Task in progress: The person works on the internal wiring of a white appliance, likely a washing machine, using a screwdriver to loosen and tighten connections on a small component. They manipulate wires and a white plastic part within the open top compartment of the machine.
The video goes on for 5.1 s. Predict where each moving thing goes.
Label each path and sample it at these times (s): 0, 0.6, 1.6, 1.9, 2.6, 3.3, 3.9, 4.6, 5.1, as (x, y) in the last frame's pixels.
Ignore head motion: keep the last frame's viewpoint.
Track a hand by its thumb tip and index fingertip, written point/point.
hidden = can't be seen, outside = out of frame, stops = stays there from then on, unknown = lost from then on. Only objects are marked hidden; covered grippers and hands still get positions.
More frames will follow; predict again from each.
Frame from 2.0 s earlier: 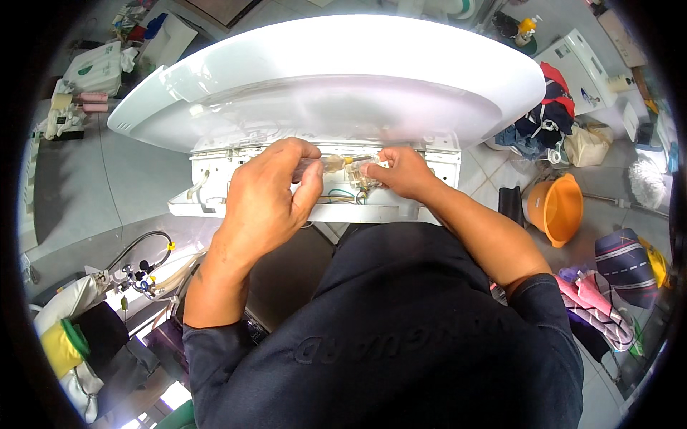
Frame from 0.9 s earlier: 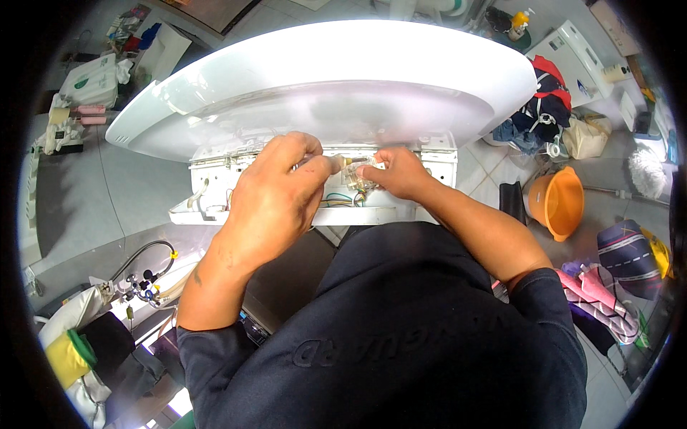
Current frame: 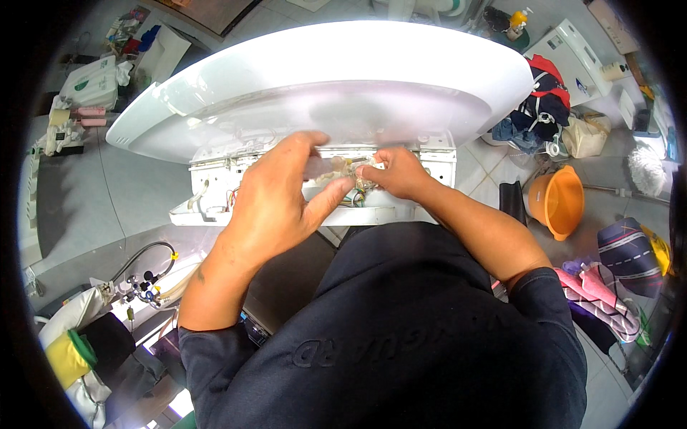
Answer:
clear-handled screwdriver with yellow collar: (331, 165) (333, 165) (338, 158) (337, 156) (338, 156) (344, 151) (334, 151) (335, 150) (341, 146)
left hand: (331, 173)/(325, 152) (330, 163)/(334, 130) (316, 166)/(317, 142) (316, 158)/(318, 140) (322, 157)/(322, 135) (317, 152)/(318, 129) (330, 138)/(329, 125) (326, 150)/(338, 126) (324, 133)/(325, 116)

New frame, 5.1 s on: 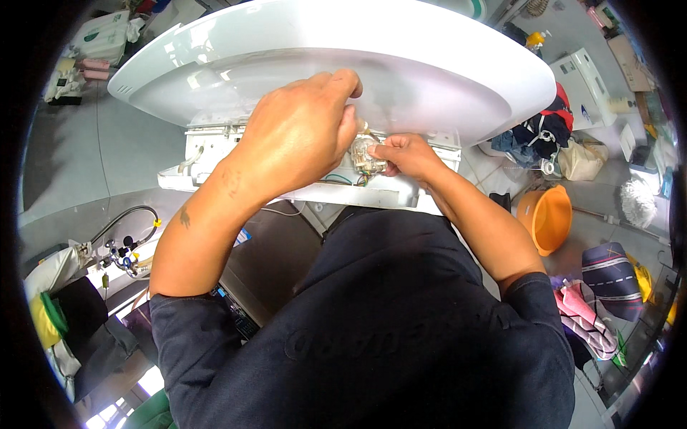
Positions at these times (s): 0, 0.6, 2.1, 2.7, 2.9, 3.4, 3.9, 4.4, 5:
clear-handled screwdriver with yellow collar: (360, 124) (352, 126) (366, 133) (331, 159) (329, 159) (331, 158) (332, 158) (340, 160) (338, 161)
left hand: (345, 108)/(349, 92) (337, 111)/(341, 95) (334, 136)/(351, 131) (307, 159)/(314, 148) (310, 159)/(317, 149) (314, 158)/(318, 150) (319, 155)/(318, 146) (332, 155)/(316, 152) (330, 157)/(318, 156)

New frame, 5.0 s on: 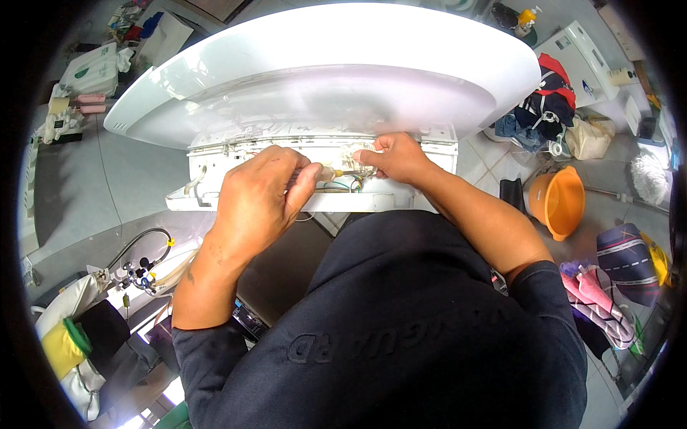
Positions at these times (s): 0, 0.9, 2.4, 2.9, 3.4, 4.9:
left hand: (316, 170)/(304, 170) (315, 170)/(301, 170) (316, 173)/(303, 173) (324, 179)/(330, 156) (303, 184)/(303, 151) (310, 173)/(304, 151)

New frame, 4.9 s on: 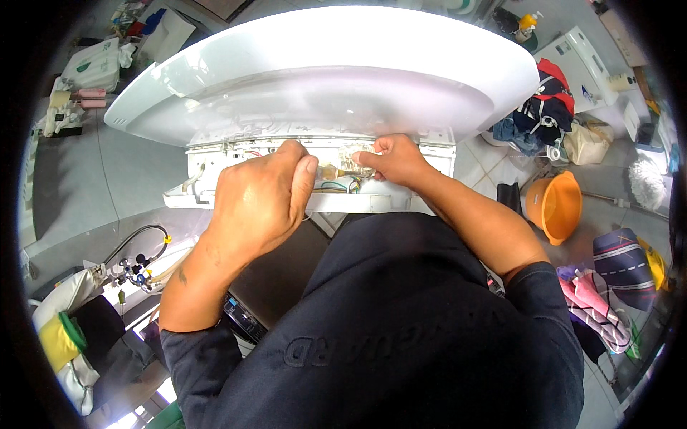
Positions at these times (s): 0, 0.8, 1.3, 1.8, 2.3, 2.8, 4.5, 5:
left hand: (308, 172)/(302, 150) (327, 185)/(325, 148) (313, 185)/(319, 159) (310, 175)/(314, 152) (305, 178)/(303, 158) (308, 174)/(303, 169) (315, 176)/(311, 155) (315, 192)/(308, 175)

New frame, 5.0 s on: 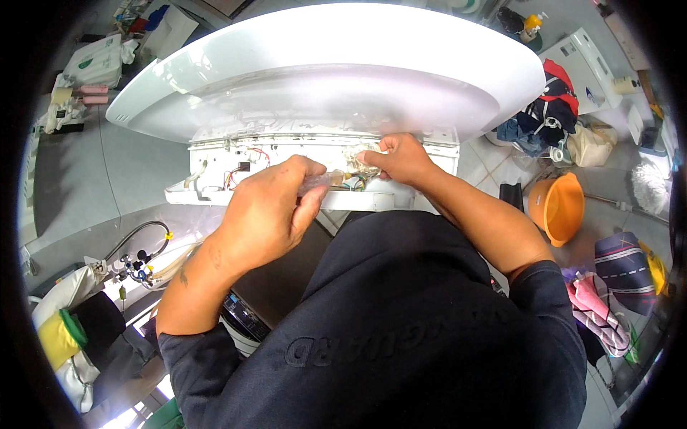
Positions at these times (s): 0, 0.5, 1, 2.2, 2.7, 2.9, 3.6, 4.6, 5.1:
clear-handled screwdriver with yellow collar: (326, 179) (331, 178) (316, 150) (324, 150) (323, 149) (326, 149) (324, 149) (321, 145) (328, 143)
left hand: (318, 190)/(312, 172) (312, 192)/(320, 180) (295, 166)/(296, 147) (306, 164)/(307, 148) (307, 151)/(310, 137) (300, 162)/(316, 141) (303, 154)/(311, 137) (300, 151)/(306, 125) (291, 164)/(316, 143)

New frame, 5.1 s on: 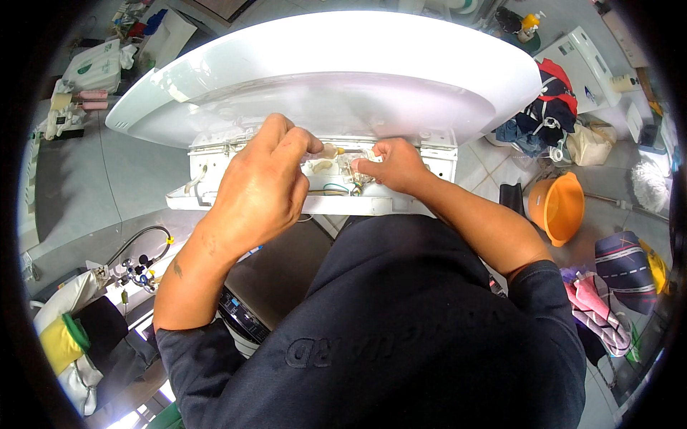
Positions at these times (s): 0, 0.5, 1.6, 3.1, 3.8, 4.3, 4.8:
clear-handled screwdriver with yellow collar: (324, 150) (315, 150) (334, 155) (316, 158) (285, 156) (286, 185) (290, 183)
small translucent white wired component: (359, 168) (359, 169) (360, 168) (365, 167) (366, 165) (375, 163) (376, 162)
left hand: (288, 171)/(312, 150) (292, 147)/(290, 136) (302, 168)/(337, 140) (298, 166)/(304, 152) (267, 175)/(271, 151) (281, 195)/(277, 175) (287, 192)/(283, 171)
right hand: (354, 166)/(382, 169) (354, 167)/(383, 169) (355, 166)/(379, 169) (356, 164)/(385, 168) (365, 163)/(382, 166) (372, 158)/(388, 163) (373, 158)/(388, 162)

